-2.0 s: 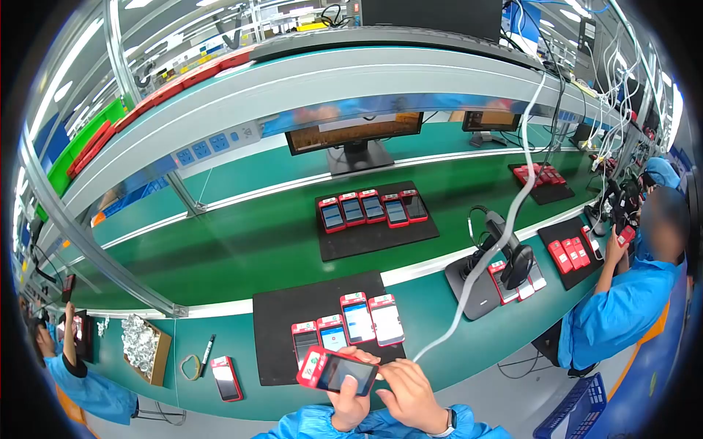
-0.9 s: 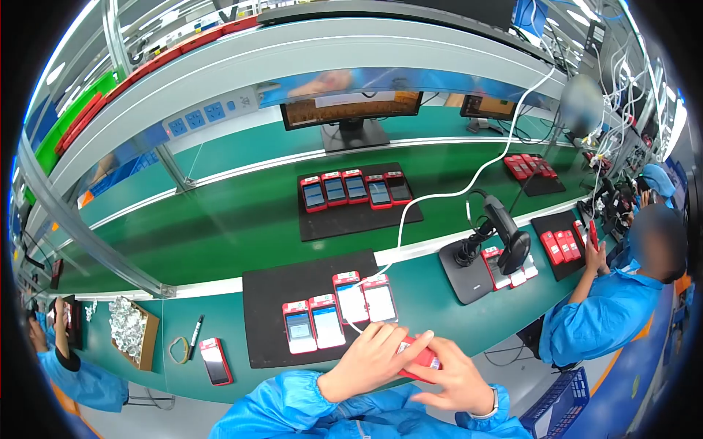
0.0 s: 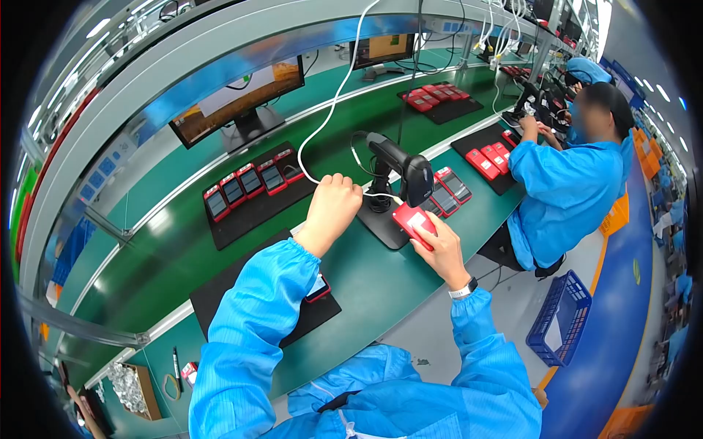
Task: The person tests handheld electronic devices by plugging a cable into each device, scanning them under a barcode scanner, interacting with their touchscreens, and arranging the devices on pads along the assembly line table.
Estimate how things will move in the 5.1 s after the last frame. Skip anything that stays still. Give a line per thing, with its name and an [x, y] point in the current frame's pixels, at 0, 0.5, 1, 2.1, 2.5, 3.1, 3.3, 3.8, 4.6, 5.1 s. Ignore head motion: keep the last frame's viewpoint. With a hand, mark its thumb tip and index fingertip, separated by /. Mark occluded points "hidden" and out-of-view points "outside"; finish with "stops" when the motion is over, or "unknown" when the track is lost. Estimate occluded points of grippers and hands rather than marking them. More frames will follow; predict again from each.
red handheld terminal: [416, 225] [388, 308] [354, 341] [377, 272] [414, 231] [383, 348] [357, 352] [282, 349] [223, 363] hidden
white charging cable: [327, 119] [333, 125] [331, 143] [348, 135] [349, 130] [367, 136] [336, 126] [357, 126] [360, 144] [386, 95]
left hand: [347, 199]/[347, 196] [358, 289]/[366, 265] [316, 329]/[324, 307] [328, 267]/[330, 250] [353, 214]/[351, 213] [374, 346]/[390, 309] [361, 347]/[352, 312] [300, 361]/[290, 316] [209, 358]/[198, 341] unknown
right hand: [414, 241]/[417, 224] [388, 327]/[385, 313] [352, 362]/[347, 345] [385, 295]/[379, 279] [416, 249]/[417, 234] [370, 373]/[375, 331] [361, 366]/[379, 322] [317, 341]/[315, 326] [323, 340]/[323, 327] [324, 290]/[330, 286]

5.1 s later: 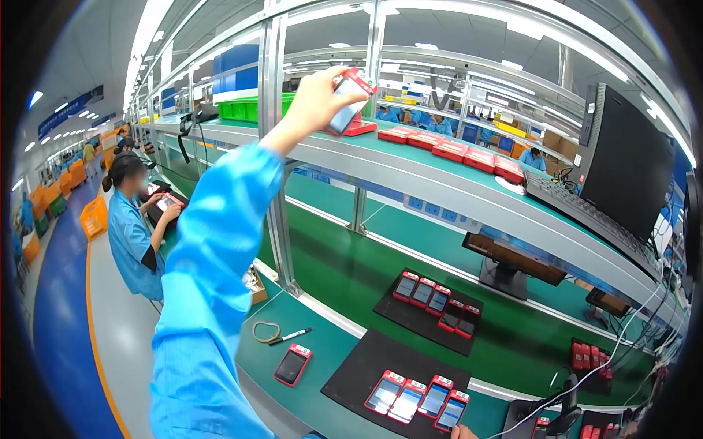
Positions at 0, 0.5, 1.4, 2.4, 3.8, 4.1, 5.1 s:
red handheld terminal: [348, 101] [352, 119] hidden hidden [366, 115] stops
black pad with four red terminals: [398, 387] [398, 387] [401, 391] [465, 372] [508, 353] stops
left hand: [365, 96]/[350, 76] [349, 112]/[344, 107] [373, 386]/[361, 362] [444, 362]/[444, 325] unknown
right hand: [453, 429]/[456, 430] [462, 428]/[463, 430] [452, 410]/[462, 412] [515, 378]/[520, 375] unknown

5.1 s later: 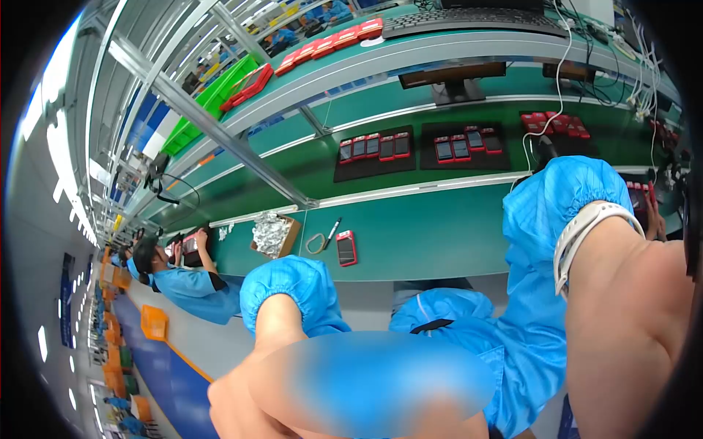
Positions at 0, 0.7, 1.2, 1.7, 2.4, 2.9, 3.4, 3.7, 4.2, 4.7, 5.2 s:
left hand: outside outside outside [239, 434]/outside [208, 402]/[209, 403] [208, 378]/[234, 427] [201, 347]/[215, 392] [191, 338]/[194, 371] [278, 328]/[286, 342] [298, 323]/[299, 331] [320, 315]/[315, 316]

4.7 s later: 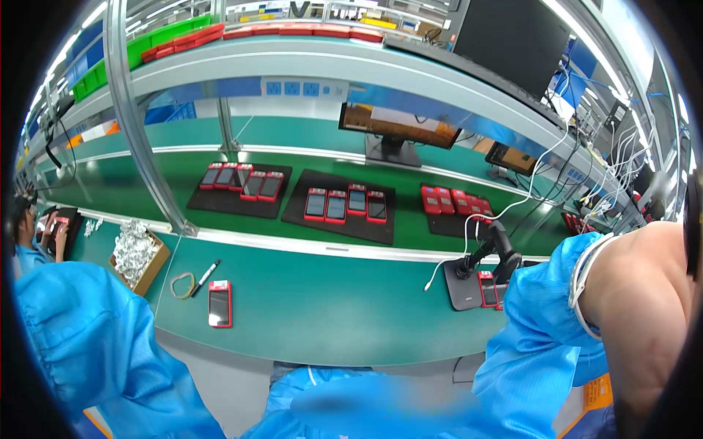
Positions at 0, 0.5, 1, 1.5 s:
right hand: [605, 334]/[652, 357] [567, 309]/[607, 323] unknown

